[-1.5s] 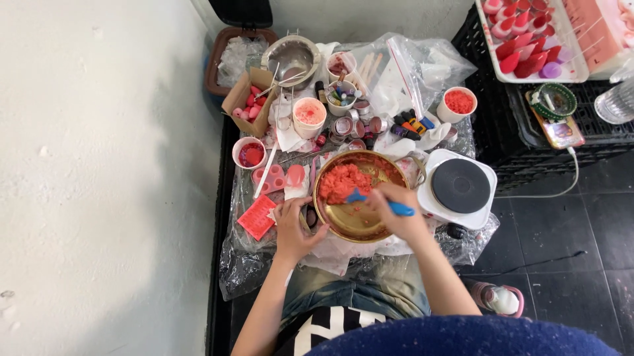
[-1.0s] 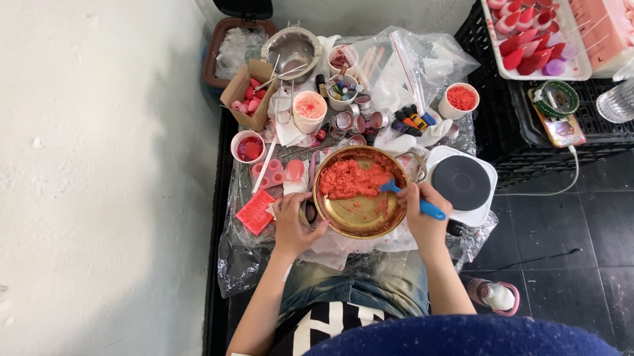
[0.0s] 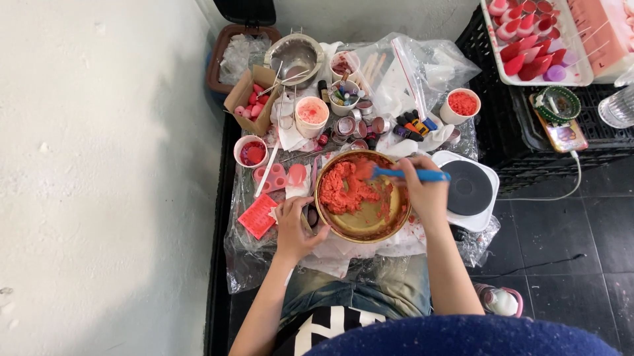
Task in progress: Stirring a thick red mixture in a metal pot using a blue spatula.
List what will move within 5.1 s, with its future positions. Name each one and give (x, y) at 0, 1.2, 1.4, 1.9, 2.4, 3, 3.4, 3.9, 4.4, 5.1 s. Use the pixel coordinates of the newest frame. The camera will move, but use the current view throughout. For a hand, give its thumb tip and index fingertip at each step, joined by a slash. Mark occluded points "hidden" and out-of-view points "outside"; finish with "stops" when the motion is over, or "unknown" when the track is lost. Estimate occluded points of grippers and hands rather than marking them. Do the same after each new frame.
blue silicone spatula: (400, 174) (383, 189) (389, 193) (404, 199) (366, 191) (391, 166) (367, 158) (362, 166) (406, 185) (437, 202)
left hand: (328, 228)/(310, 200) (328, 229)/(309, 199) (328, 228)/(309, 199) (328, 228)/(309, 200) (329, 228)/(309, 200) (328, 227)/(309, 199) (320, 226)/(308, 198) (318, 227)/(308, 199) (317, 227)/(308, 198) (302, 216)/(305, 205)
right hand: (406, 159)/(402, 162) (393, 178)/(388, 181) (388, 185)/(384, 187) (406, 186)/(398, 191) (375, 178)/(374, 182) (386, 157)/(384, 161) (362, 159)/(367, 155) (360, 166)/(360, 162) (414, 182)/(404, 184) (467, 200)/(453, 201)

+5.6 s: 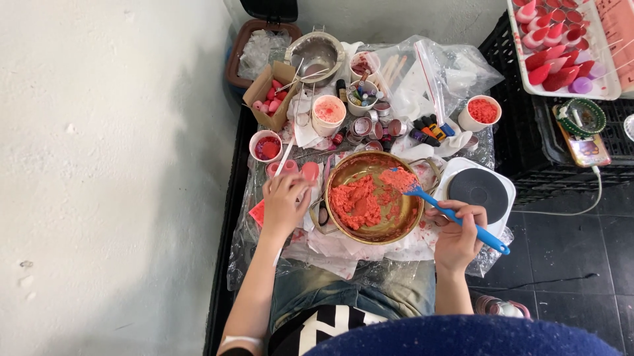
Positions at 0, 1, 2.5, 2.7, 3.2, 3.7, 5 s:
blue silicone spatula: (445, 211) (442, 214) (426, 220) (425, 219) (431, 220) (419, 222) (437, 220)
thin metal scraper tool: hidden hidden (329, 170) (362, 197) (366, 194) (379, 201) (372, 201)
left hand: (309, 191)/(312, 183) (314, 167)/(315, 164) (335, 191)/(331, 193) (366, 211)/(359, 209) (361, 203)/(352, 205) (373, 209)/(365, 210) (372, 209)/(364, 212)
right hand: (470, 214)/(461, 215) (469, 217)/(458, 220) (446, 222)/(436, 227) (447, 222)/(435, 227) (455, 224)/(445, 227) (444, 230)/(432, 233) (461, 220)/(449, 225)

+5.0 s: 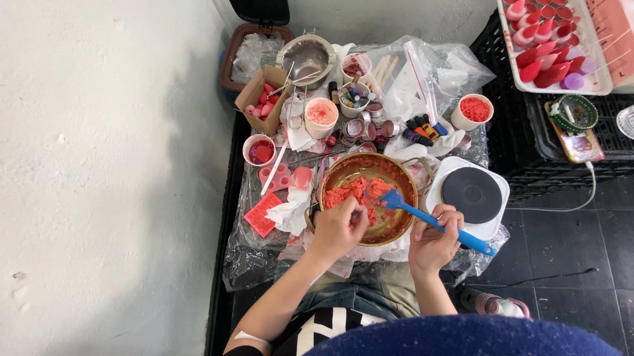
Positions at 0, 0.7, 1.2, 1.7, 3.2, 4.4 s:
blue silicone spatula: (432, 221) (433, 219) (435, 213) (436, 212) (442, 215) (401, 234)
thin metal scraper tool: (367, 203) (377, 208) (354, 197) (345, 196) (348, 195) (345, 202)
left hand: (366, 211)/(358, 214) (368, 219)/(361, 222) (349, 206)/(343, 209) (345, 201)/(339, 203) (346, 201)/(340, 205) (344, 211)/(339, 212)
right hand: (456, 219)/(443, 224) (460, 220)/(448, 223) (462, 215)/(452, 218) (479, 216)/(453, 216) (479, 217)/(461, 219) (425, 253)/(407, 244)

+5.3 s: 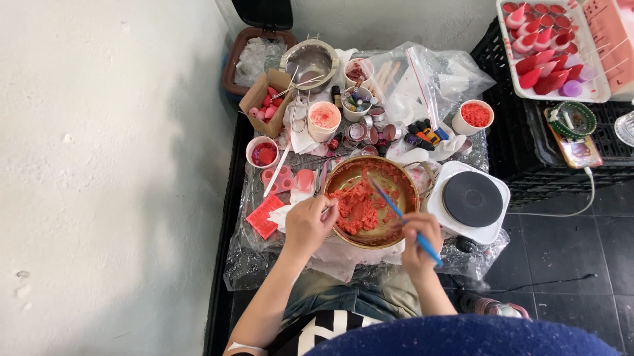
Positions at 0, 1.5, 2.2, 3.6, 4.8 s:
blue silicone spatula: (402, 219) (389, 201) (399, 201) (382, 197) (424, 198)
thin metal scraper tool: (325, 190) (295, 175) stops
left hand: (336, 203)/(329, 207) (331, 226)/(314, 212) (329, 225)/(312, 212) (330, 227)/(314, 215) (329, 225)/(315, 207)
right hand: (406, 230)/(404, 231) (399, 190)/(388, 200) (406, 186)/(397, 204) (383, 198)/(384, 208) (424, 192)/(430, 193)

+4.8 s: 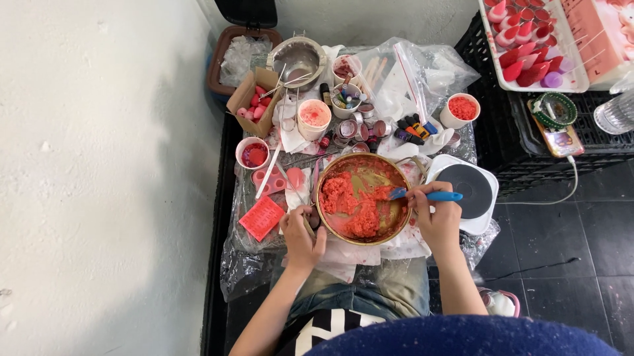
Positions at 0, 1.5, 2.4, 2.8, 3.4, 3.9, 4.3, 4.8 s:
blue silicone spatula: (418, 196) (405, 164) (379, 155) (366, 159) (358, 177) (362, 188) (363, 192) (355, 193)
right hand: (418, 191)/(424, 191) (407, 157)/(411, 156) (378, 153)/(382, 148) (367, 159)/(366, 153) (361, 178)/(358, 177) (367, 180)/(364, 189) (368, 184)/(365, 192) (356, 191)/(355, 195)

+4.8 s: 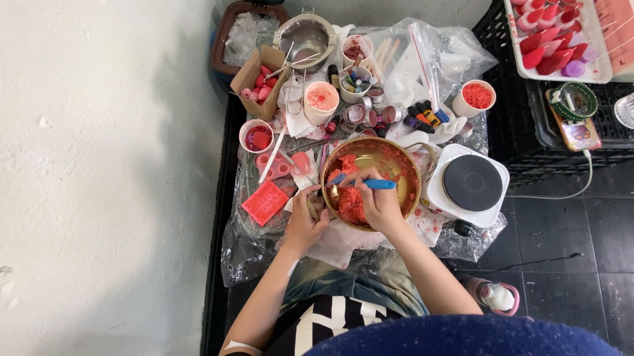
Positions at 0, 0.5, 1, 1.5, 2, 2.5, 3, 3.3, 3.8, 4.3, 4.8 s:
blue silicone spatula: (359, 182) (351, 202) (372, 200) (429, 160) (408, 154) (402, 147) (414, 147) (420, 154) (422, 159) (426, 165) (433, 174)
left hand: (327, 212)/(316, 187) (330, 213)/(317, 185) (334, 212)/(319, 186) (344, 220)/(322, 190) (345, 222)/(321, 195) (340, 217)/(316, 206) (340, 214)/(310, 214) stops
right hand: (359, 180)/(358, 184) (344, 209)/(349, 207) (373, 197)/(374, 207) (435, 160)/(430, 160) (407, 162)/(411, 153) (398, 155)/(398, 146) (410, 151)/(415, 144) (415, 159)/(419, 153) (416, 162)/(421, 155) (421, 168)/(427, 161) (432, 170)/(440, 168)

